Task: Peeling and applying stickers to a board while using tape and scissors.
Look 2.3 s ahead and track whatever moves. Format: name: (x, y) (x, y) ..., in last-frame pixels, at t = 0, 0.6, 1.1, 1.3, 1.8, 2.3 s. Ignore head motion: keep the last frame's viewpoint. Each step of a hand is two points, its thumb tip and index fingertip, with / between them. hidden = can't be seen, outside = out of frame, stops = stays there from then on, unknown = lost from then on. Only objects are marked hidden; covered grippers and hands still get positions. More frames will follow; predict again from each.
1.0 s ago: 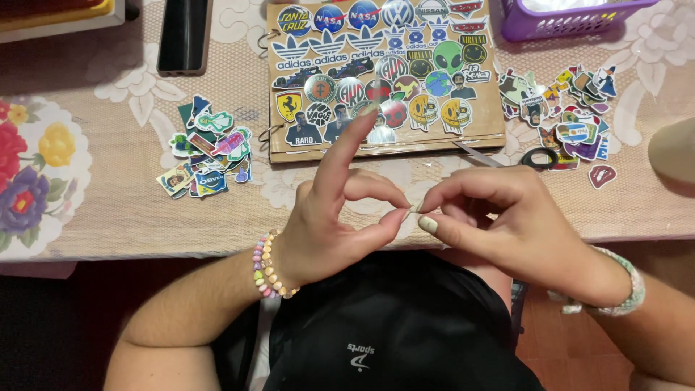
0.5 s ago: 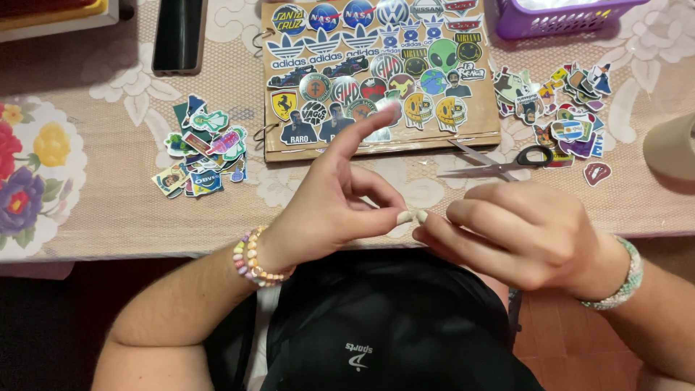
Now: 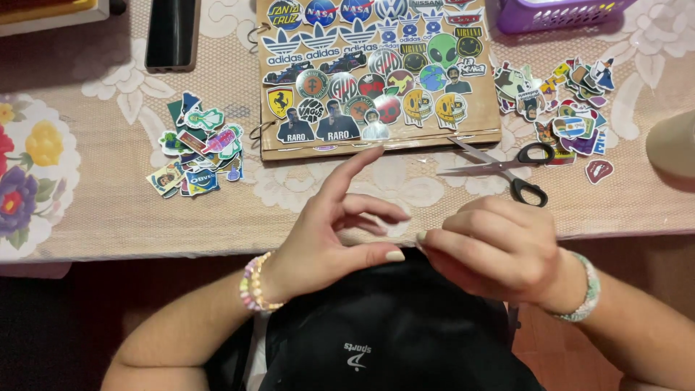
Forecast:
small piece of clear tape: (417, 241) (377, 240) hidden hidden hidden hidden
small die-cut sticker with white backing: (529, 105) (529, 105) (529, 105) (529, 105) (529, 105) (548, 73)
left hand: (397, 253)/(382, 158) (370, 240)/(340, 193) (367, 174)/(354, 133) (377, 139)/(356, 96) (242, 143)/(166, 115) (331, 134)/(275, 93)
right hand: (429, 250)/(426, 236) (386, 245)/(386, 238) (462, 237)/(454, 208) (555, 111)/(562, 87) (527, 114)/(526, 53) (546, 76)/(569, 33)

